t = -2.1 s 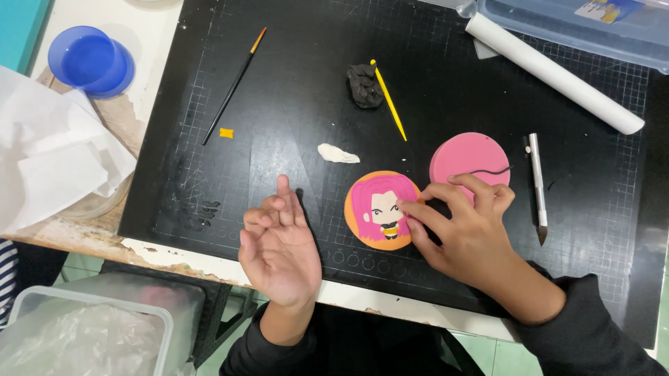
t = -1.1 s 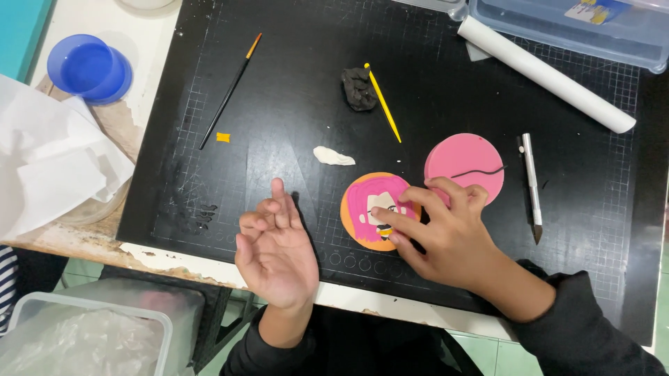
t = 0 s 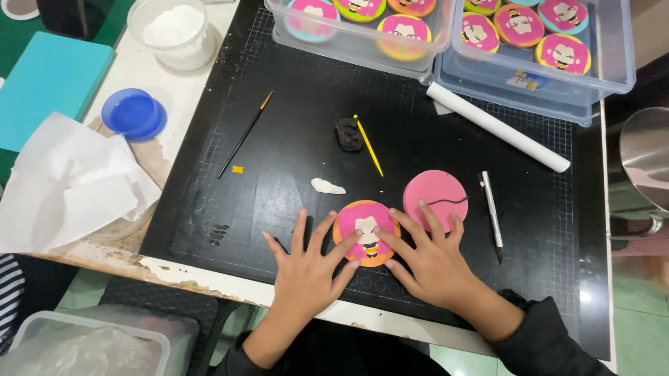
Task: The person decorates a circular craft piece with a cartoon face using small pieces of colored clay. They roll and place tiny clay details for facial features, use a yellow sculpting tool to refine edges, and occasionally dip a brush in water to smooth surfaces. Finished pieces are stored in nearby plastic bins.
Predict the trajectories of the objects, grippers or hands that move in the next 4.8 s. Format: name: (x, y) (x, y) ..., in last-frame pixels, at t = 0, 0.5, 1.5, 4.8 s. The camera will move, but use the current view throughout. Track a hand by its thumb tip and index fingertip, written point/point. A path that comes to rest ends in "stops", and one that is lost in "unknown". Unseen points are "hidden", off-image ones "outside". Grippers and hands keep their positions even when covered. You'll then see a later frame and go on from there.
orange-rimmed disc with cartoon face: (366, 233) (366, 231) (363, 229) outside
left hand: (359, 262)/(359, 234) (358, 267)/(361, 235) (360, 272)/(360, 236) (299, 283)/(316, 272)
right hand: (388, 261)/(377, 230) (389, 260)/(380, 229) (380, 261)/(383, 216) (383, 54)/(374, 43)

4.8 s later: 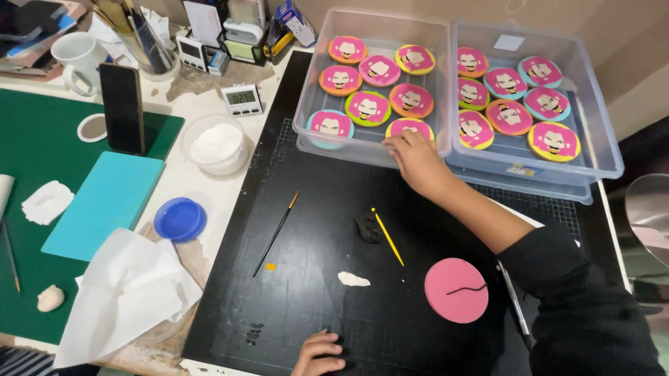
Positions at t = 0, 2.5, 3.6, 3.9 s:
pink disc with blank-faced cartoon figure: (379, 70) (365, 130) (378, 188) (423, 323)
left hand: outside/(346, 362) (324, 357)/(341, 355) (336, 363)/(347, 352) (361, 349)/(365, 335)
right hand: (393, 152)/(384, 144) (358, 173)/(356, 104) (379, 226)/(368, 156) (430, 372)/(402, 281)

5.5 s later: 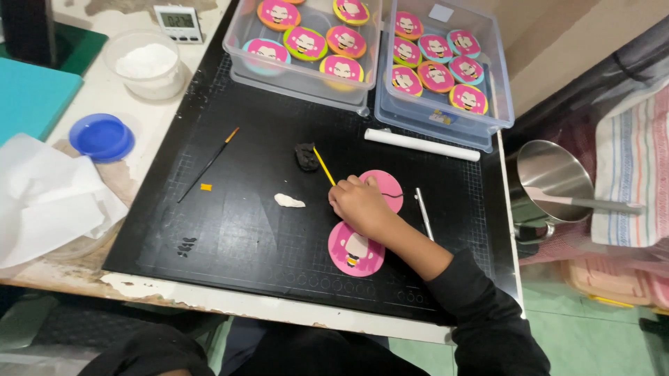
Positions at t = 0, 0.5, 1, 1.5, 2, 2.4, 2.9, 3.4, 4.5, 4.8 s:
pink disc with blank-faced cartoon figure: (356, 249) (356, 249) (356, 249) (356, 249) (352, 252) (324, 233) (331, 229) (312, 238) stops
thin black paintbrush: (208, 165) (208, 165) (208, 165) (208, 165) (208, 165) (208, 165) (205, 175) (114, 101) (137, 96) (134, 98)
right hand: (331, 202)/(332, 202) (287, 206)/(291, 205) (309, 205)/(306, 199) (370, 215)/(374, 176) (352, 282)/(351, 241) (332, 255)/(320, 224) (228, 150)/(229, 157) (105, 114)/(103, 114) (126, 108)/(133, 117) (122, 107)/(131, 119)

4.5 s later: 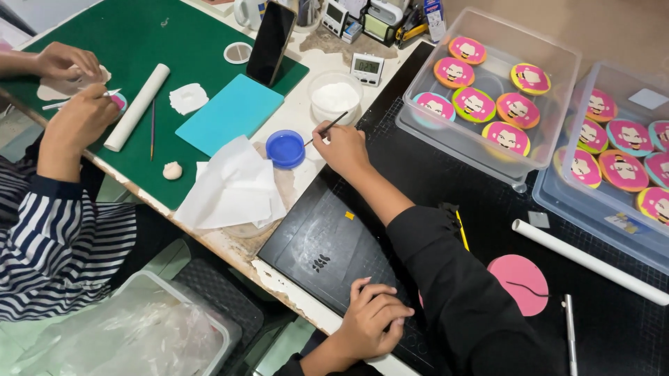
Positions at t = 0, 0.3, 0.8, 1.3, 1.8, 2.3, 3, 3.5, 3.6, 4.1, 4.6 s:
pink disc with blank-faced cartoon figure: (422, 299) (422, 299) (422, 299) (422, 299) (437, 304) (439, 304) stops
thin black paintbrush: (327, 127) (325, 129) (331, 130) (508, 238) (524, 329) (514, 327) (516, 326) (515, 325) (514, 325) (515, 325) (536, 324)
left hand: (399, 314)/(409, 317) (398, 314)/(409, 317) (397, 315)/(404, 317) (418, 325)/(420, 313) (451, 340)/(447, 277) (452, 339)/(438, 272) (457, 338)/(439, 272) (457, 337)/(438, 271) (457, 337)/(439, 270) (456, 338)/(436, 269) (458, 335)/(434, 266)
right hand: (316, 135)/(316, 142) (314, 134)/(315, 144) (319, 133)/(321, 146) (513, 232)/(494, 233) (478, 314)/(489, 316) (467, 312)/(477, 315) (470, 312)/(478, 314) (470, 313)/(477, 314) (469, 313)/(476, 316) (472, 312)/(479, 315) (489, 309)/(494, 316)

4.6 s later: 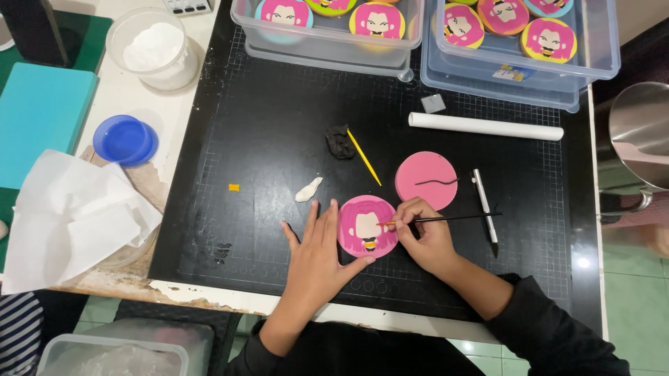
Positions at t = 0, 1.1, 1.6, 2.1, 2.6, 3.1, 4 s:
thin black paintbrush: (439, 218) (435, 220) (441, 217) (439, 216) (224, 162) (228, 157) (228, 157)
left hand: (376, 259)/(333, 202) (376, 258)/(334, 202) (376, 258)/(333, 201) (344, 243)/(335, 216) (362, 289)/(363, 268) (352, 269)/(353, 257) (367, 260)/(345, 213)
right hand: (398, 221)/(404, 225) (396, 223)/(401, 226) (400, 223)/(405, 225) (397, 223)/(404, 225) (254, 137)/(251, 147) (324, 151)/(298, 142) (489, 215)/(498, 219)

